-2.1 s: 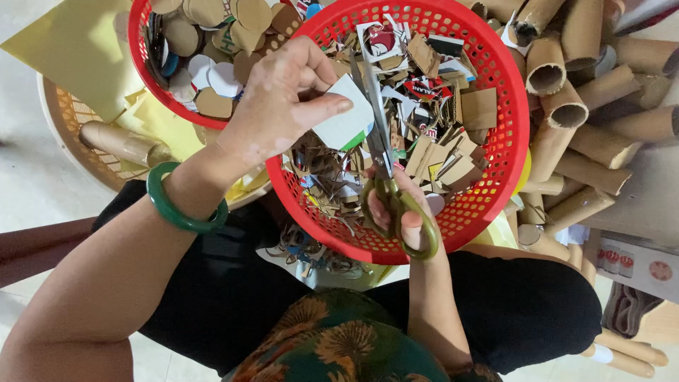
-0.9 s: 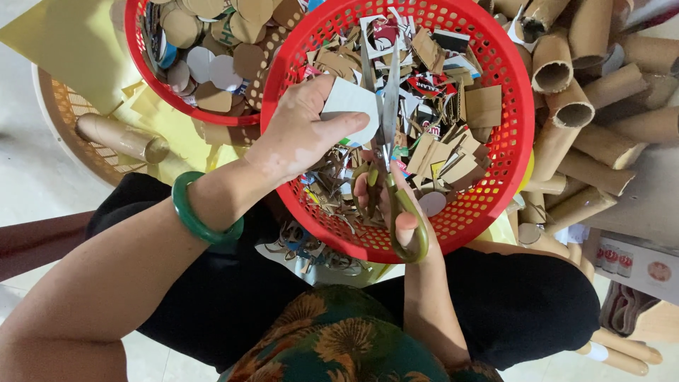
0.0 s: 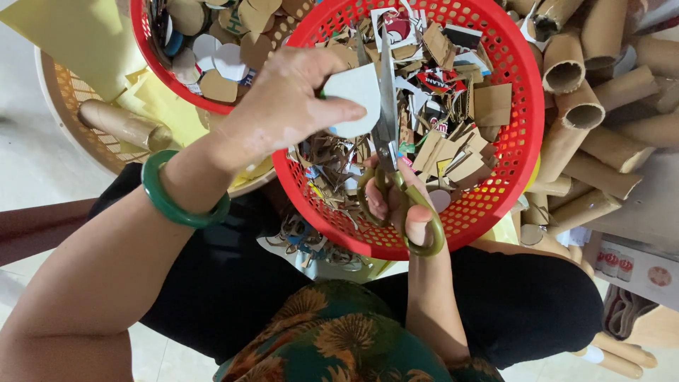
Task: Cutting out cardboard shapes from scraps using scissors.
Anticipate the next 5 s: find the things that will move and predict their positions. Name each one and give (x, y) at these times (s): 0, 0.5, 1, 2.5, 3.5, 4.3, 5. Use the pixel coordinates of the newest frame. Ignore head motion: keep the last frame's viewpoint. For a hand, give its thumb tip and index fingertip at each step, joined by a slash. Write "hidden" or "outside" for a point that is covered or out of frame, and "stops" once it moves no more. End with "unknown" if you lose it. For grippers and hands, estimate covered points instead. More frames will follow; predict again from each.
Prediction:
olive-handled scissors: (390, 164) (391, 164) (393, 163) (391, 163) (444, 139) (493, 153) (493, 162)
white cardboard piece with green edge: (352, 101) (354, 107) (357, 113) (347, 111) (284, 37) hidden hidden
left hand: (359, 109)/(357, 88) (359, 110)/(355, 95) (362, 112)/(363, 97) (347, 105)/(349, 90) (268, 40)/(276, 36) (397, 157)/(445, 144) (345, 110)/(350, 100)
right hand: (430, 213)/(367, 162) (426, 211)/(369, 162) (415, 168)/(369, 162) (435, 217)/(368, 161) (475, 167)/(422, 141) (505, 184)/(473, 152) (498, 174)/(477, 158)

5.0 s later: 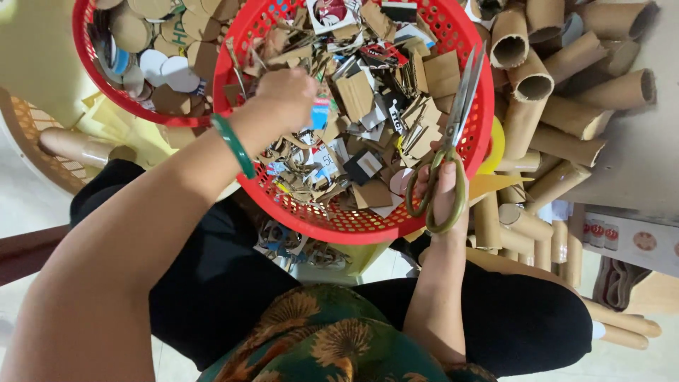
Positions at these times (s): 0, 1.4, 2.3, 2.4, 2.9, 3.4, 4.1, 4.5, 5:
olive-handled scissors: (448, 146) (440, 141) (436, 141) (434, 142) (428, 143) (417, 143) (385, 147) (389, 145) (372, 153)
brown cardboard piece: hidden hidden hidden hidden hidden (336, 112) (326, 103) (325, 103) (335, 96)
left hand: (300, 110)/(304, 100) (335, 55)/(348, 23) (324, 114)/(348, 84) (311, 154)/(337, 104) (348, 80)/(338, 75) (335, 144)/(333, 83) (316, 75)/(330, 83) (331, 105)/(337, 88) (342, 100)/(348, 82)
right hand: (452, 158)/(434, 145) (426, 151)/(428, 141) (423, 150)/(424, 143) (421, 150)/(422, 142) (415, 152)/(416, 138) (404, 156)/(400, 138) (373, 159)/(384, 139) (383, 166)/(386, 128) (376, 199)/(360, 140)

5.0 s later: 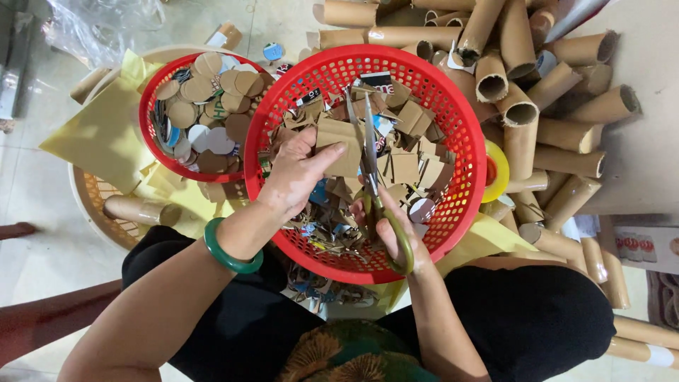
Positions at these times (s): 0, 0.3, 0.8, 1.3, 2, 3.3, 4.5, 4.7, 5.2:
olive-handled scissors: (375, 189) (373, 189) (375, 194) (377, 193) (376, 192) (372, 198) (362, 199) stops
brown cardboard piece: (337, 147) (338, 147) (333, 149) (334, 152) (335, 150) (327, 150) (327, 161) (325, 161) (320, 157)
left hand: (343, 150)/(347, 135) (341, 148)/(347, 133) (339, 147)/(345, 129) (340, 155)/(338, 144) (346, 157)/(341, 144) (326, 154)/(329, 141) (329, 153)/(324, 148) (329, 154)/(320, 142) (325, 157)/(327, 144)
right hand: (381, 226)/(365, 180) (382, 232)/(364, 182) (392, 234)/(365, 189) (397, 233)/(362, 193) (403, 233)/(362, 189) (396, 236)/(358, 199) (389, 237)/(348, 198) (388, 237)/(345, 198) (379, 233)/(345, 197)

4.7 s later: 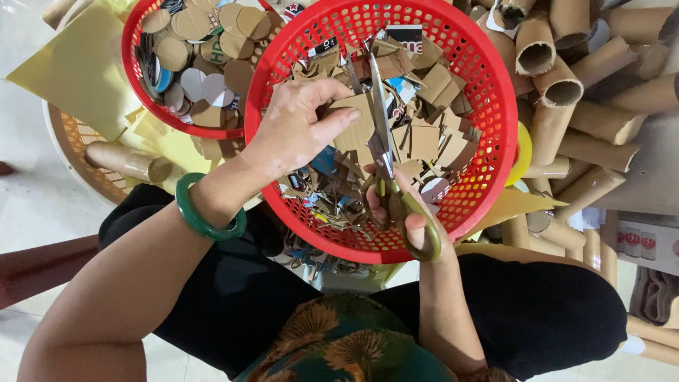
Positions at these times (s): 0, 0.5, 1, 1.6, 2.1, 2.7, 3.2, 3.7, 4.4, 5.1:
olive-handled scissors: (387, 172) (382, 171) (380, 174) (385, 169) (416, 151) (412, 151) (410, 152) (380, 167) stops
brown cardboard piece: (350, 122) (344, 116) (332, 115) (336, 110) (246, 21) hidden hidden hidden hidden hidden
brown cardboard piece with white back: hidden hidden hidden hidden (357, 109) (368, 104) (363, 113) (344, 105) (335, 113) (326, 123)
left hand: (356, 114)/(346, 98) (351, 117)/(352, 101) (341, 121)/(343, 102) (320, 118)/(326, 98) (275, 63)/(269, 59) (368, 133)/(379, 95) (357, 113)/(354, 92) (344, 99)/(344, 82) (337, 107)/(338, 86) (333, 106)/(326, 87)
right hand: (424, 222)/(365, 167) (410, 215)/(365, 165) (411, 217)/(363, 174) (408, 204)/(367, 171) (431, 176)/(397, 152) (423, 174)/(399, 154) (417, 174)/(396, 153) (402, 218)/(369, 151) (402, 217)/(366, 165) (408, 216)/(363, 169)

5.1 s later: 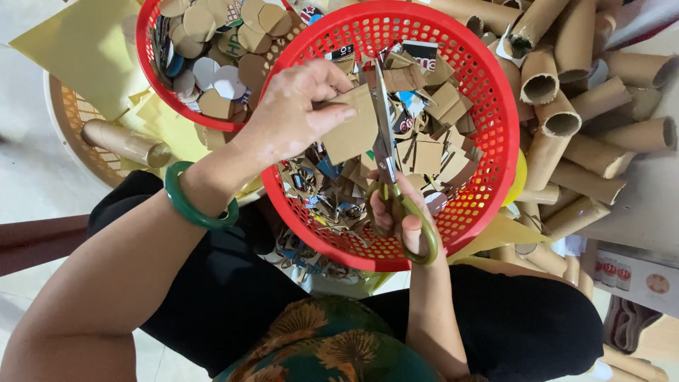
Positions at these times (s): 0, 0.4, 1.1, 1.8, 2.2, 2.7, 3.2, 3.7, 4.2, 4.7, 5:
olive-handled scissors: (389, 177) (384, 179) (381, 175) (382, 176) (374, 175) (384, 173) (379, 175) (376, 176) (381, 176) (380, 176) (375, 176)
brown cardboard piece with white back: (349, 125) (347, 136) (347, 121) (345, 126) (338, 106) (352, 115) (347, 118) (336, 113) (338, 118) (334, 122) (335, 132)
left hand: (352, 111)/(347, 92) (355, 121)/(346, 110) (355, 119)/(351, 103) (353, 118)/(348, 105) (346, 103)/(340, 93) (362, 132)/(363, 122) (350, 123)/(353, 111) (339, 121)/(343, 100) (336, 119)/(337, 96) (333, 111)/(328, 94) (339, 115)/(332, 107)
right hand: (416, 223)/(370, 174) (419, 225)/(363, 168) (414, 224)/(362, 165) (420, 223)/(361, 172) (399, 219)/(357, 176) (420, 221)/(362, 167) (416, 223)/(357, 167) (411, 220)/(355, 177) (415, 219)/(361, 178) (417, 221)/(360, 176) (418, 221)/(354, 173)

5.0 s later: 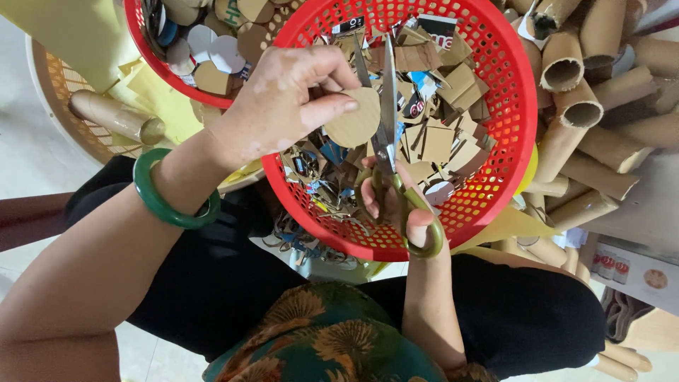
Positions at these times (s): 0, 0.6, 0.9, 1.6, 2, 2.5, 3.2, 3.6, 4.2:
olive-handled scissors: (388, 166) (387, 167) (390, 166) (418, 152) (433, 151) (437, 154) (403, 157) (399, 158) (395, 161)
brown cardboard piece with white back: (352, 117) (351, 110) (346, 103) (256, 15) hidden hidden hidden hidden hidden
brown cardboard piece with white patch and blue back: hidden (396, 134) (396, 134) (396, 134) (397, 135) (393, 124) (385, 96) (370, 96) (369, 105)
left hand: (354, 98)/(347, 89) (349, 97)/(349, 83) (345, 89)/(342, 75) (285, 23)/(272, 11) (377, 151)/(391, 130) (383, 123)/(386, 117) (382, 94)/(377, 84) (373, 90)/(371, 81) (367, 101)/(366, 72)
right hand: (434, 216)/(364, 160) (427, 214)/(362, 161) (422, 212)/(371, 166) (433, 181)/(400, 154) (444, 177)/(416, 151) (447, 174)/(420, 152) (426, 206)/(388, 142) (428, 208)/(379, 153) (428, 215)/(377, 146)

